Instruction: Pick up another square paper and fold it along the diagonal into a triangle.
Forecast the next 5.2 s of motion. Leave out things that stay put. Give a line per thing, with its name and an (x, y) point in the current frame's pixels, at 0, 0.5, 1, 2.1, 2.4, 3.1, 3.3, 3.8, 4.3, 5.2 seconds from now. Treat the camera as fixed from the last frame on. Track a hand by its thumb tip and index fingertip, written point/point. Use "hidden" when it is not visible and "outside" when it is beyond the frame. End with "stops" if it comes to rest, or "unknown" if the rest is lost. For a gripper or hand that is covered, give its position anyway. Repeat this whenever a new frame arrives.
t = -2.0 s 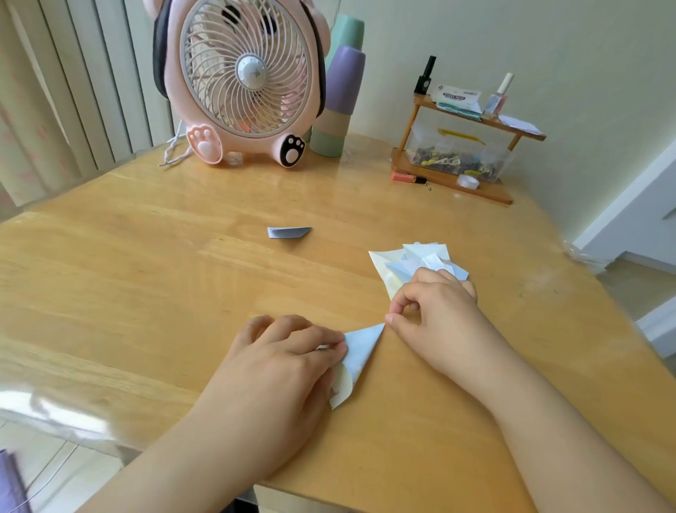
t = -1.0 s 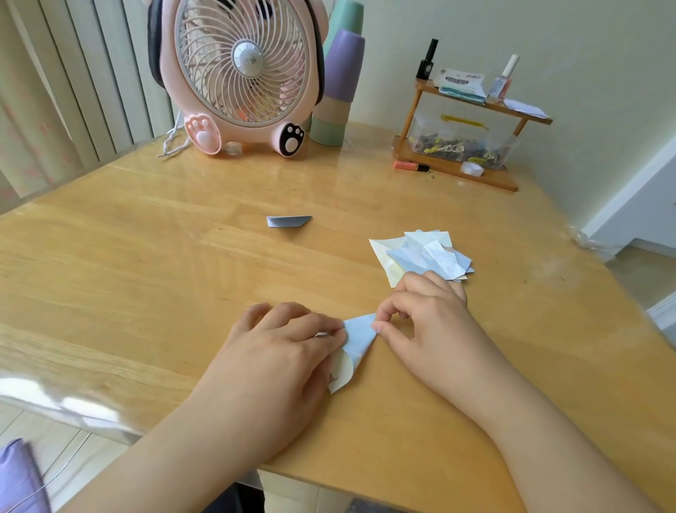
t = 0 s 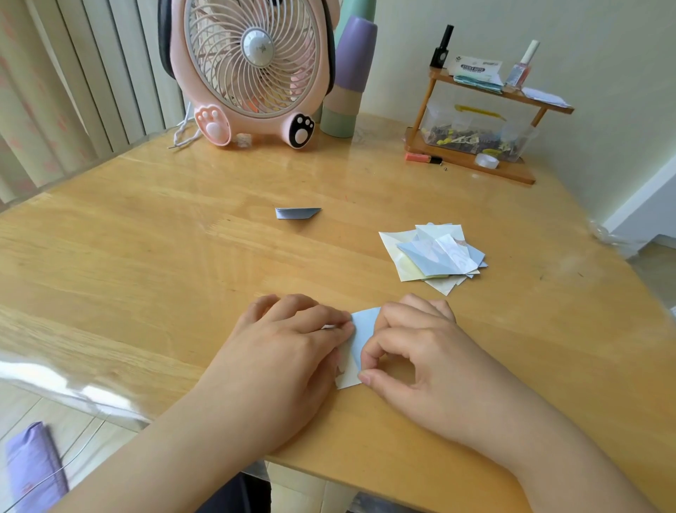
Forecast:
light blue folded paper with cream band: (355, 344) (361, 344) (356, 344) (362, 337) (378, 295) (386, 308) (385, 315) (384, 284) (344, 330) (344, 325)
left hand: (334, 350)/(347, 339) (334, 348)/(345, 337) (333, 349)/(347, 338) (365, 361)/(352, 287) (388, 331)/(376, 282) (404, 357)/(402, 278) (398, 286)/(387, 311) (362, 284)/(365, 293) (315, 334)/(342, 328) (323, 344)/(311, 353)
right hand: (357, 368)/(367, 375) (383, 307)/(389, 314) (361, 358)/(369, 364) (374, 311)/(386, 302) (407, 283)/(410, 255) (405, 275)/(427, 235) (406, 274)/(429, 226) (416, 272)/(412, 254) (368, 339)/(364, 342) (356, 332)/(383, 341)

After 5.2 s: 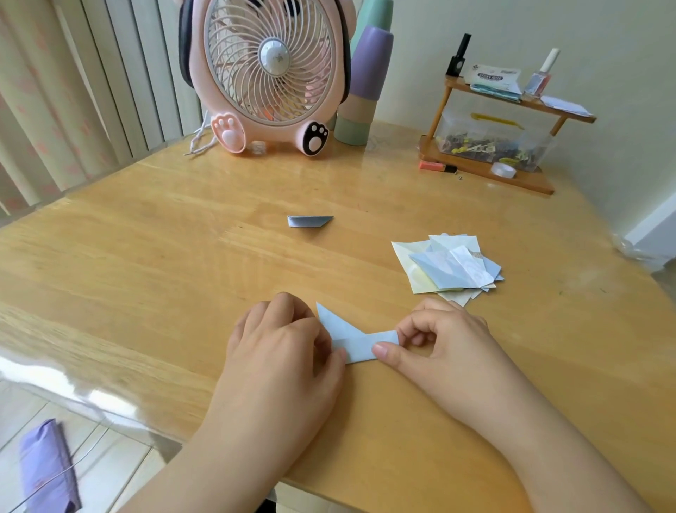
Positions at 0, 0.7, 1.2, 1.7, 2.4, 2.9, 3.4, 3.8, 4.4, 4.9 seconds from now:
light blue folded paper with cream band: (354, 338) (350, 340) (349, 340) (352, 341) (351, 343) (351, 340) (351, 343) (352, 343) (373, 271) (401, 225)
left hand: (332, 357)/(320, 366) (337, 398)/(341, 366) (335, 391)/(339, 370) (335, 391)/(340, 373) (337, 389)/(326, 389) (339, 397)/(328, 394) (336, 394)/(324, 392) (337, 389)/(327, 391) (364, 346)/(368, 293) (420, 277)/(430, 239)
right hand: (366, 346)/(394, 357) (366, 346)/(391, 355) (362, 344)/(390, 353) (367, 352)/(399, 326) (388, 344)/(411, 320) (348, 350)/(376, 322) (387, 343)/(410, 318) (397, 333)/(392, 311) (395, 315)/(411, 317) (423, 289)/(420, 285)

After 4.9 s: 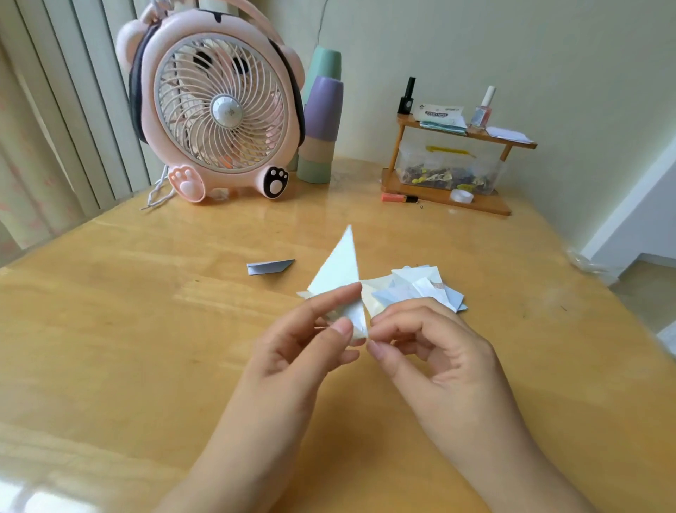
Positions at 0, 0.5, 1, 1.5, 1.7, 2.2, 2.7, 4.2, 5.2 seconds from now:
light blue folded paper with cream band: (340, 279) (349, 290) (335, 314) (328, 329) (326, 341) (325, 368) (325, 370) (322, 365) (323, 362)
left hand: (357, 337)/(371, 290) (344, 358)/(364, 300) (346, 351)/(337, 329) (357, 358)/(321, 317) (356, 371)/(351, 334) (374, 386)/(356, 370) (373, 394)/(363, 369) (362, 389)/(353, 359) (363, 385)/(357, 352)
right hand: (371, 341)/(366, 338) (362, 347)/(351, 339) (353, 379)/(350, 378) (358, 371)/(374, 319) (362, 371)/(380, 316) (365, 378)/(382, 313) (365, 385)/(365, 295) (364, 370)/(369, 382) (353, 388)/(366, 395)

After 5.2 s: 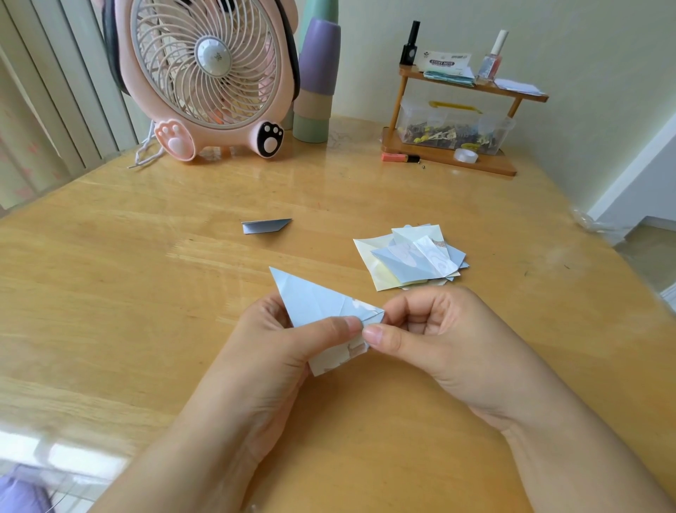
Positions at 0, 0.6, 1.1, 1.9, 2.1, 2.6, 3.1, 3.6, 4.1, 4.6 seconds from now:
light blue folded paper with cream band: (322, 312) (324, 311) (323, 311) (319, 313) (319, 311) (323, 318) (344, 369) stops
left hand: (363, 333)/(357, 303) (375, 342)/(366, 308) (363, 333)/(363, 309) (363, 333)/(361, 309) (360, 333)/(357, 307) (360, 337)/(346, 301) (369, 429)/(358, 382) (355, 430)/(350, 394) (353, 431)/(355, 397) (348, 427)/(353, 396)
right hand: (353, 337)/(366, 342) (355, 346)/(364, 345) (359, 341)/(361, 346) (369, 311)/(371, 335) (376, 311)/(369, 330) (363, 326)/(372, 339) (346, 358)/(357, 371) (369, 364)/(375, 369) (369, 364)/(374, 371) (367, 368)/(372, 375)

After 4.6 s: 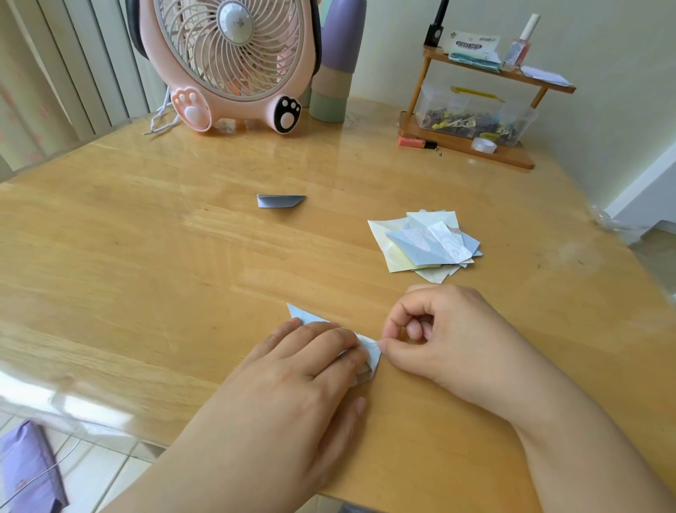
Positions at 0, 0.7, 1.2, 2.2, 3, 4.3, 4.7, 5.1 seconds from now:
light blue folded paper with cream band: (359, 347) (357, 348) (358, 350) (311, 351) (326, 350) (344, 339) (342, 338) (321, 343)
left hand: (358, 399)/(363, 371) (357, 400)/(362, 370) (359, 399)/(364, 370) (313, 357)/(301, 346) (328, 340)/(335, 283) (336, 371)/(342, 347) (328, 369)/(342, 343) (321, 376)/(333, 322)
right hand: (378, 345)/(384, 352) (373, 368)/(380, 374) (372, 366)/(378, 370) (356, 338)/(365, 336) (366, 337)/(370, 338) (383, 319)/(388, 327) (382, 321)/(388, 329) (325, 371)/(333, 379)

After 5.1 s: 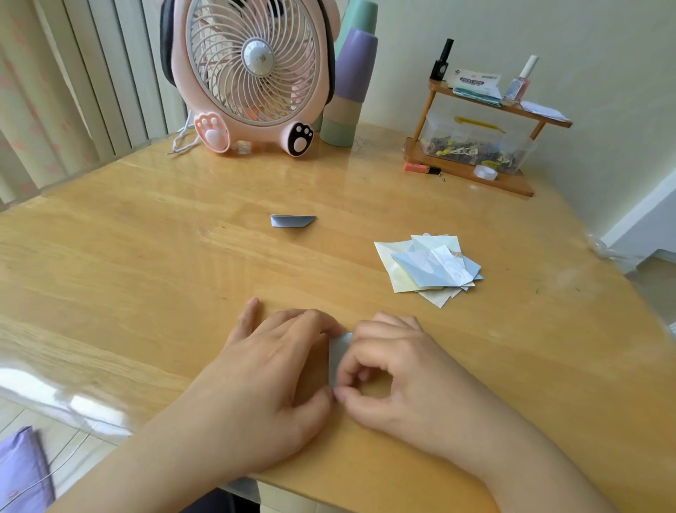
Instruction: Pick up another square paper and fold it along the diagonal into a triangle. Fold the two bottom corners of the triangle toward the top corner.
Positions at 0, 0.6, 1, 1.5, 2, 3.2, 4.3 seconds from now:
light blue folded paper with cream band: (339, 358) (358, 346) (317, 223) (294, 208) stops
creased blue and white square paper: (432, 265) (432, 265) (432, 265) (429, 260) (422, 253) (414, 262) (415, 235)
left hand: (330, 390)/(342, 339) (360, 345)/(361, 300) (287, 229)/(299, 203) (362, 242)/(367, 231) (373, 275)/(422, 212) (372, 236)/(388, 232) (415, 265)/(410, 242)
right hand: (334, 386)/(341, 393) (370, 332)/(381, 332) (427, 278)/(430, 266) (403, 291)/(401, 263) (401, 294)/(384, 256) (439, 291)/(441, 261) (463, 260)/(449, 259)

